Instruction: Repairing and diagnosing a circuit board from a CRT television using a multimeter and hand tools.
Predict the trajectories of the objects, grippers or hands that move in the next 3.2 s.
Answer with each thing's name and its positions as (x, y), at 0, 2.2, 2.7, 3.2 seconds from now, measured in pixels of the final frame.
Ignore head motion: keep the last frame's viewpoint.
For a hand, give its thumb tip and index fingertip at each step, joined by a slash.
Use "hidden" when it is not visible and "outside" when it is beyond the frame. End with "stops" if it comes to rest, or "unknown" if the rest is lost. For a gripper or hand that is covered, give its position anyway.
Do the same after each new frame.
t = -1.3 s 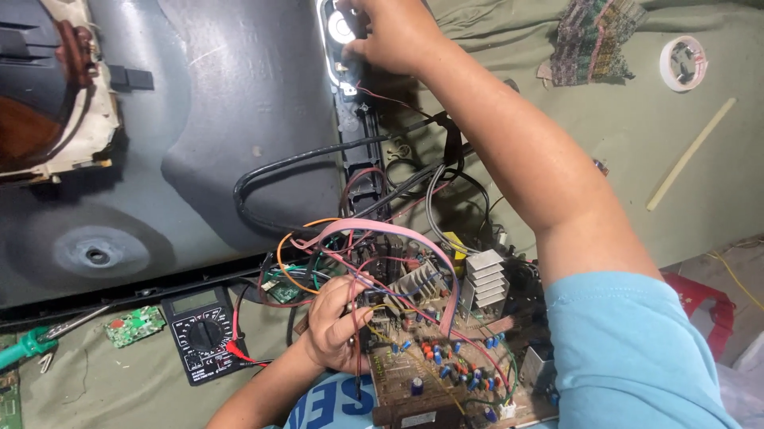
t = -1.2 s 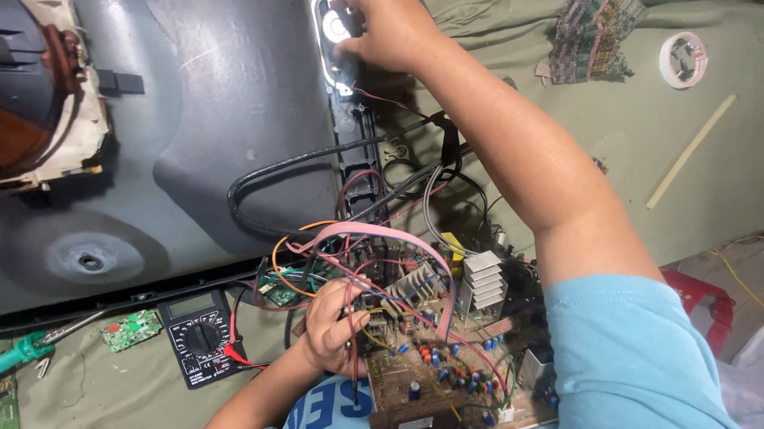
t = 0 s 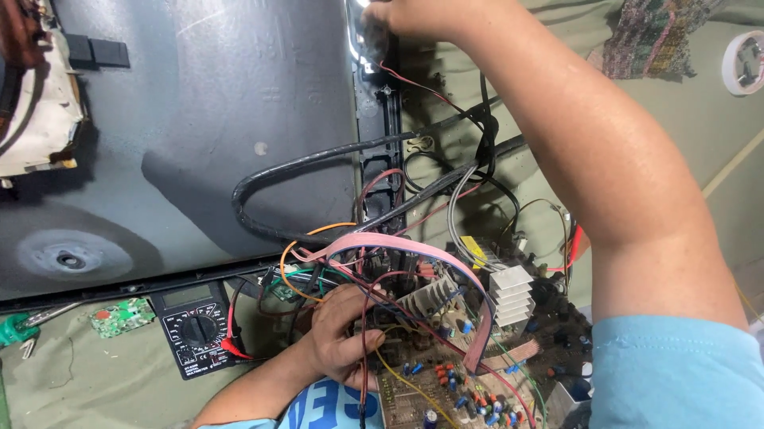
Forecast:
brown TV circuit board with wires: (477, 363) (425, 323) (422, 317) (419, 311)
small oval speaker: (369, 26) outside stops
left hand: (376, 387)/(380, 334) (316, 290)/(325, 255) unknown

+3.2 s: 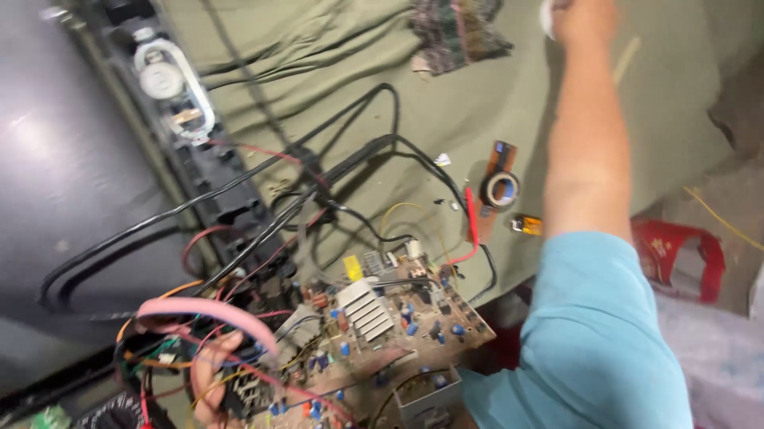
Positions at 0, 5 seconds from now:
brown TV circuit board with wires: (364, 352) (382, 361)
left hand: (220, 377)/(230, 355) (239, 397)/(240, 363)
right hand: (563, 11)/(557, 6) outside/(590, 8)

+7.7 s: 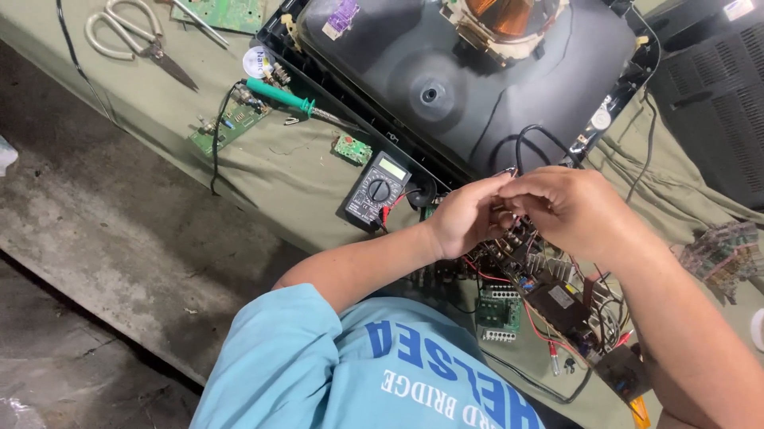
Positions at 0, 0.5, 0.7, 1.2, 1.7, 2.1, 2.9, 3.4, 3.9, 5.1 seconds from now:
small metal screw: (505, 181) (537, 177) (550, 175) (580, 170) (636, 93) hidden hidden hidden hidden hidden
left hand: (508, 175)/(521, 198) (534, 180)/(544, 179) (536, 191)/(543, 188) (539, 190)/(545, 197) (525, 188)/(532, 201) stops
right hand: (526, 201)/(501, 193) (547, 182)/(538, 167) (555, 178)/(549, 175) (588, 173)/(581, 166) (638, 97)/(641, 93) (624, 97)/(613, 88) (617, 104)/(606, 90) (619, 104)/(604, 94) (613, 110)/(608, 105) (616, 108)/(603, 101)

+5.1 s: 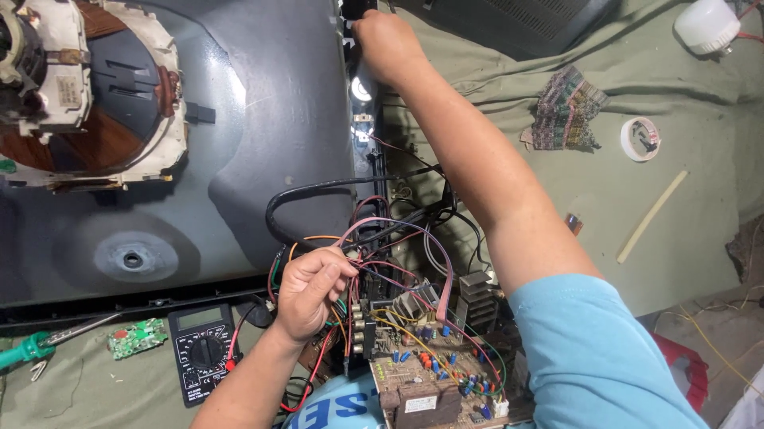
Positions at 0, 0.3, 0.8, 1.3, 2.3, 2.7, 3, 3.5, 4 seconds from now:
left hand: (336, 266)/(353, 274) (335, 264)/(354, 274) (335, 265)/(354, 275) (335, 266)/(353, 274) (331, 264)/(347, 271) (329, 260)/(345, 269) (329, 259)/(346, 268) (331, 259)/(349, 267) (308, 252)/(329, 256)
right hand: (379, 49)/(364, 48) (378, 42)/(355, 36) (374, 49)/(355, 44) (382, 49)/(372, 50) (358, 53)/(359, 46) (352, 32)/(363, 35) (355, 35)/(352, 35) (353, 31)/(355, 33) (352, 43)/(343, 39)

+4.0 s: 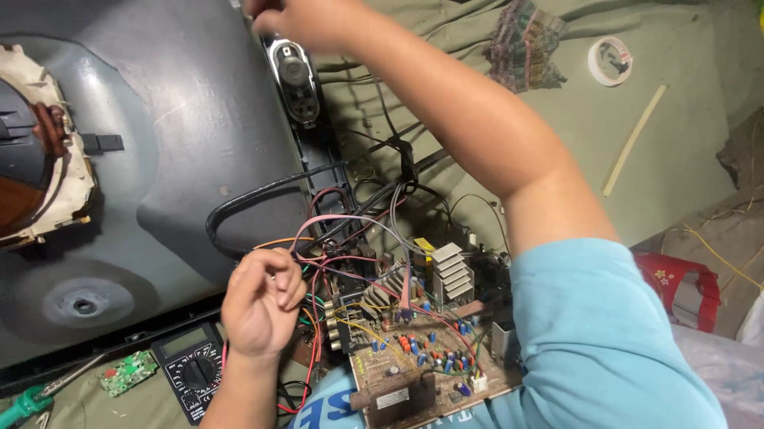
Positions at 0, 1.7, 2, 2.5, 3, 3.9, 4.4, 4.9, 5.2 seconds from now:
small metal screw: hidden hidden hidden hidden hidden hidden (419, 219) (232, 327) (242, 282)
left hand: (259, 267)/(283, 266) (217, 253)/(250, 248) (224, 252)/(254, 253) (226, 254)/(261, 249) (225, 257)/(259, 253) (245, 263)/(272, 260) (239, 277)/(272, 266) (233, 315)/(251, 324) (243, 274)/(263, 272)
right hand: (256, 31)/(248, 28) (614, 59)/(612, 55) (613, 58)/(603, 54) (613, 46)/(608, 44) (606, 44)/(605, 48) (653, 49)/(654, 46) (426, 216)/(430, 212) (231, 335)/(222, 341) (240, 292)/(231, 294)

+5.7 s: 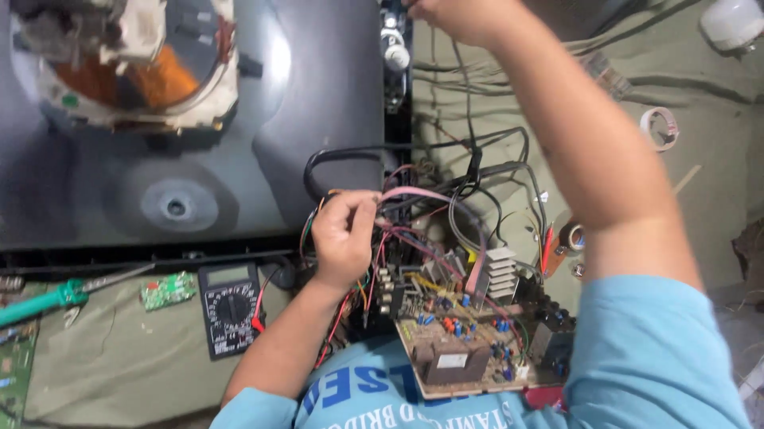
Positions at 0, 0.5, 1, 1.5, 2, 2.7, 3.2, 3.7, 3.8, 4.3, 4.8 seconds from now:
right hand: (417, 16)/(409, 15) (419, 29)/(399, 30) (423, 35)/(399, 41) (420, 35)/(399, 42) (424, 29)/(396, 35) (402, 35)/(389, 39) (417, 35)/(401, 40) (405, 35)/(411, 40) (411, 34)/(406, 40) (420, 38)/(402, 44) (418, 38)/(409, 47)

